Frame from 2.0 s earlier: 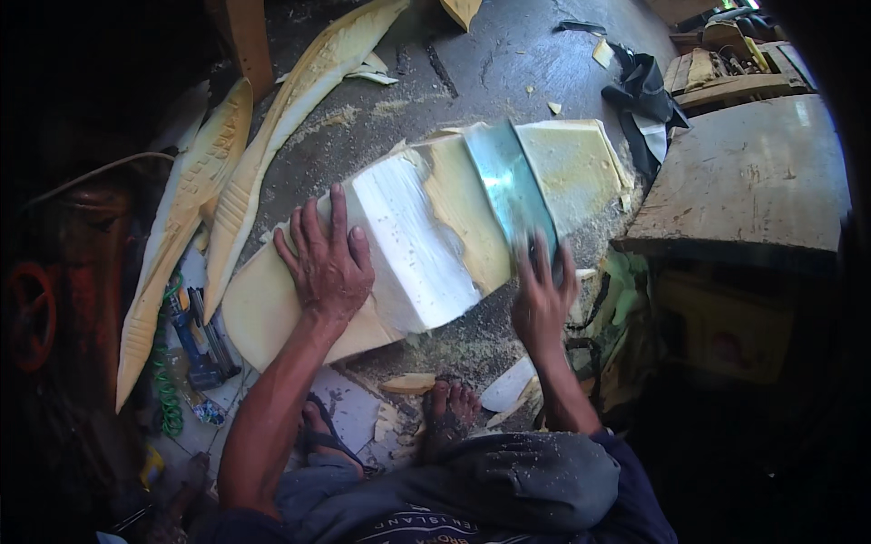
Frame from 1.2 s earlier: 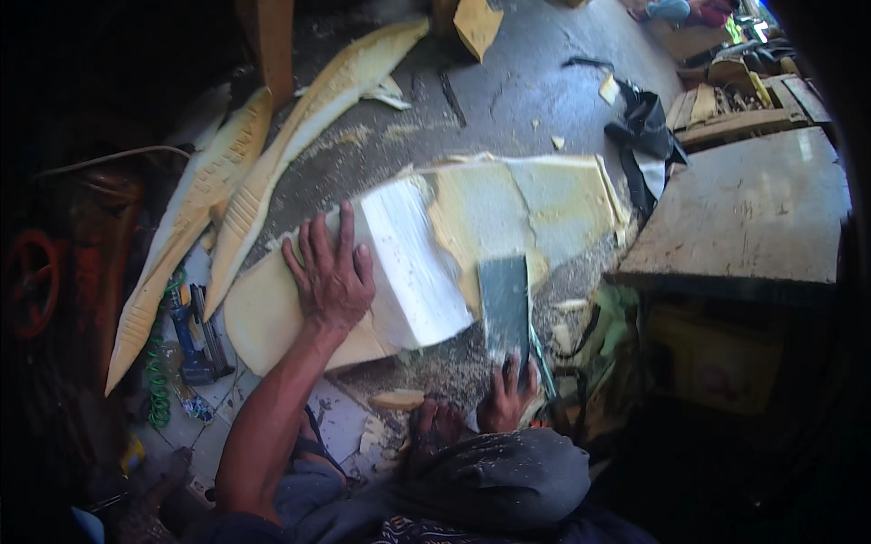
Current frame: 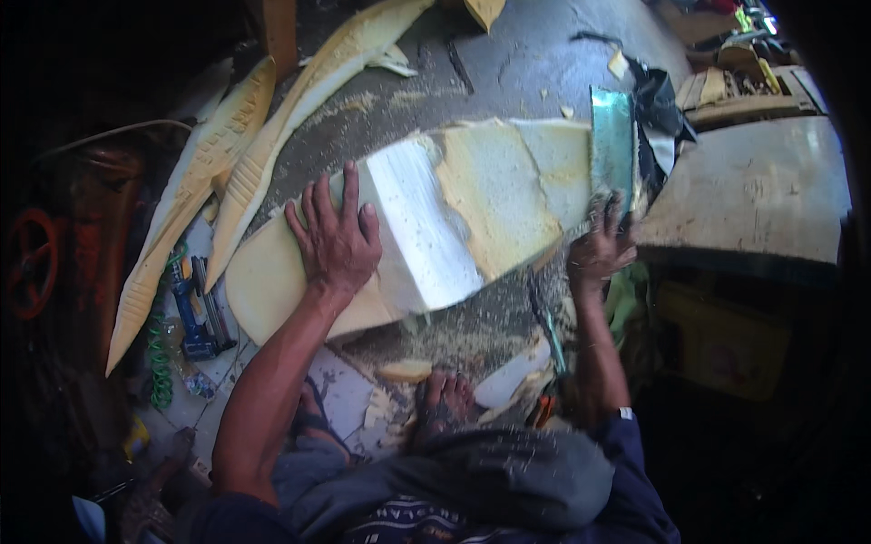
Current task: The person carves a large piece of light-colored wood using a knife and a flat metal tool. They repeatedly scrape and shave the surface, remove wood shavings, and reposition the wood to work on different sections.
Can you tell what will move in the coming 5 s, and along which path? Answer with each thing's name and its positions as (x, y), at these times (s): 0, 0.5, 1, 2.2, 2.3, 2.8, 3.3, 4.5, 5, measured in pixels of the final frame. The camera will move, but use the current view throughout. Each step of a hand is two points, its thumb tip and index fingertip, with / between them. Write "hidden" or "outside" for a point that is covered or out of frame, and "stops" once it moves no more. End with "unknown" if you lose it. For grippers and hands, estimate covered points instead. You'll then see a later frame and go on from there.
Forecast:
flat rectangular metal rasp: (611, 160) (507, 219) (602, 164) (575, 154) (598, 154) (499, 200) (554, 173) (606, 145) (488, 226)
right hand: (568, 264)/(577, 232) (543, 272)/(551, 245) (567, 249)/(579, 221) (559, 250)/(556, 220) (567, 247)/(564, 217) (539, 262)/(538, 233) (566, 240)/(565, 212) (570, 253)/(564, 220) (516, 295)/(512, 266)

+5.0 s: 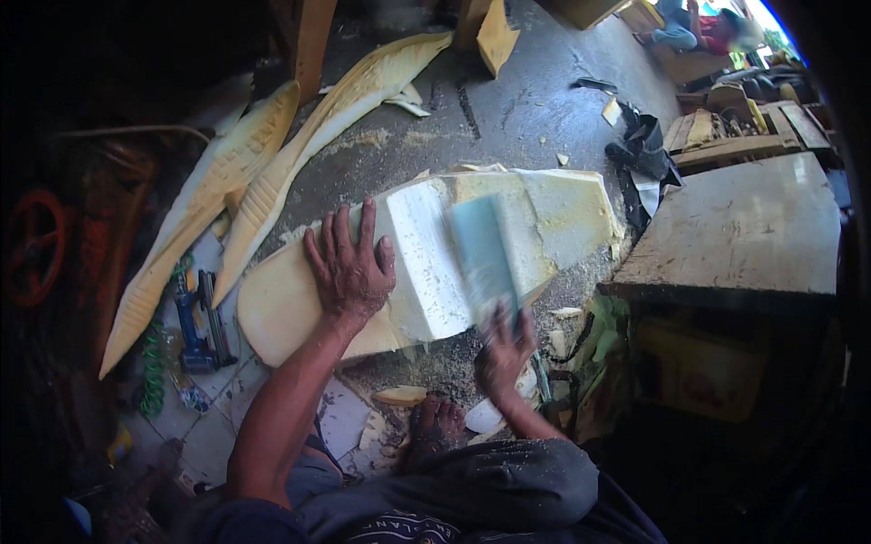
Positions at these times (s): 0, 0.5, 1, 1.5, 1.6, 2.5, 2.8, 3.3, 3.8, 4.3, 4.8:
large pale yellow and white carved block: (435, 260) (433, 272) (393, 369) (403, 361) (405, 358) (405, 354) (409, 352) (414, 356) (411, 353) (407, 346) (405, 340)
flat rectangular metal rasp: (485, 264) (530, 225) (493, 250) (498, 235) (547, 239) (541, 233) (535, 228) (442, 243) (513, 226) (512, 230) (432, 245)
left hand: (382, 240)/(365, 202) (341, 235)/(331, 252) (292, 413)/(259, 407) (308, 417)/(269, 410) (321, 425)/(279, 413) (328, 418)/(293, 408) (330, 418)/(298, 407) (328, 420)/(299, 409) (328, 413)/(295, 402) (322, 413)/(293, 409) (319, 408)/(292, 402)
right hand: (507, 328)/(506, 302) (503, 288)/(537, 257) (469, 273)/(487, 243) (446, 281)/(460, 248) (460, 277)/(476, 243) (510, 226)/(525, 204) (496, 217)/(509, 195) (460, 237)/(473, 200) (481, 217)/(502, 184) (497, 210)/(514, 186) (463, 237)/(479, 207)

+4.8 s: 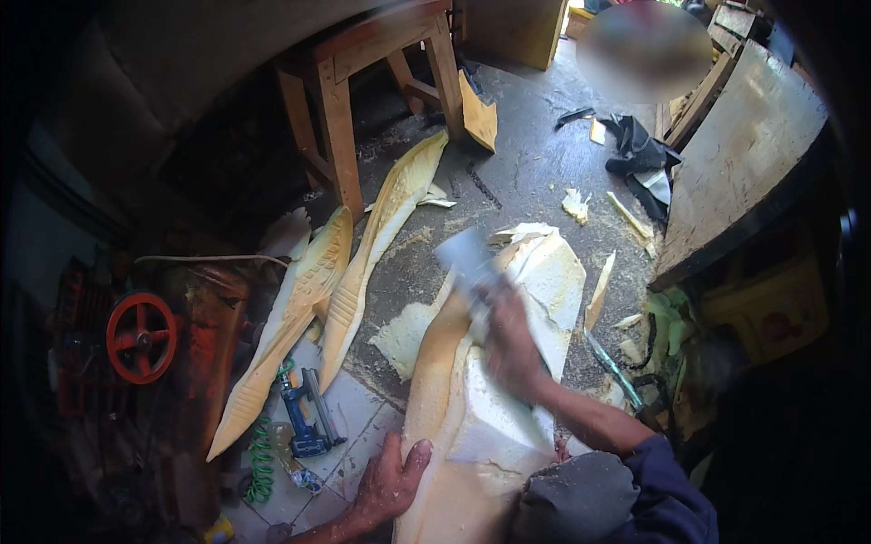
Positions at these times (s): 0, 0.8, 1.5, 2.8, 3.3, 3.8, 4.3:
flat rectangular metal rasp: (490, 302) (573, 253) (545, 268) (489, 328) (559, 255) (463, 335) (528, 248)
left hand: (426, 447)/(401, 452) (421, 441)/(402, 449) (403, 442)/(398, 451) (392, 440)/(391, 449) stops
right hand: (512, 286)/(515, 259) (537, 263)/(540, 246) (530, 274)/(528, 262) (517, 284)/(512, 261) (528, 275)/(521, 271) (488, 302)/(482, 281) (501, 271)/(508, 249)

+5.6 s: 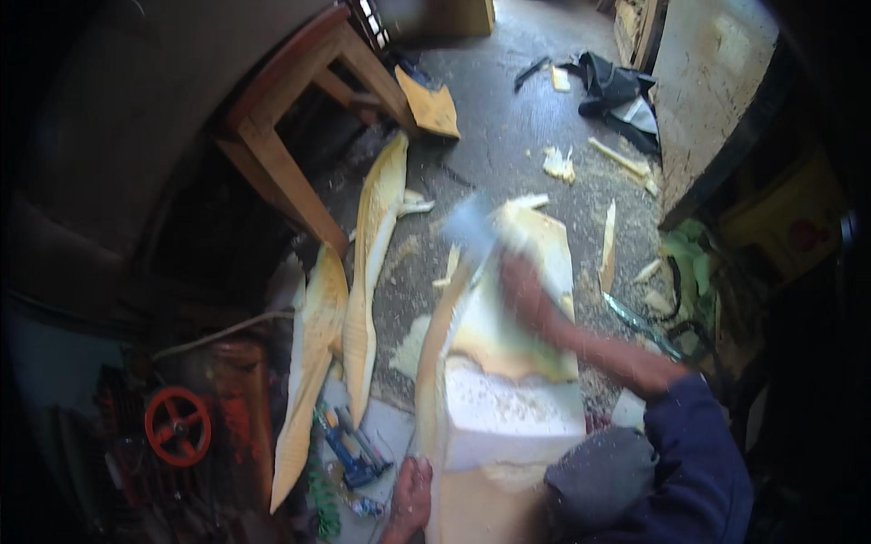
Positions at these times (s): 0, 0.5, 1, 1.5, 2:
flat rectangular metal rasp: (504, 269) (534, 222) (475, 340) (536, 212) (462, 306)
right hand: (488, 309)/(485, 280) (512, 265)/(509, 256) (504, 255)/(495, 234) (507, 240)/(501, 237) (469, 322)/(444, 305)

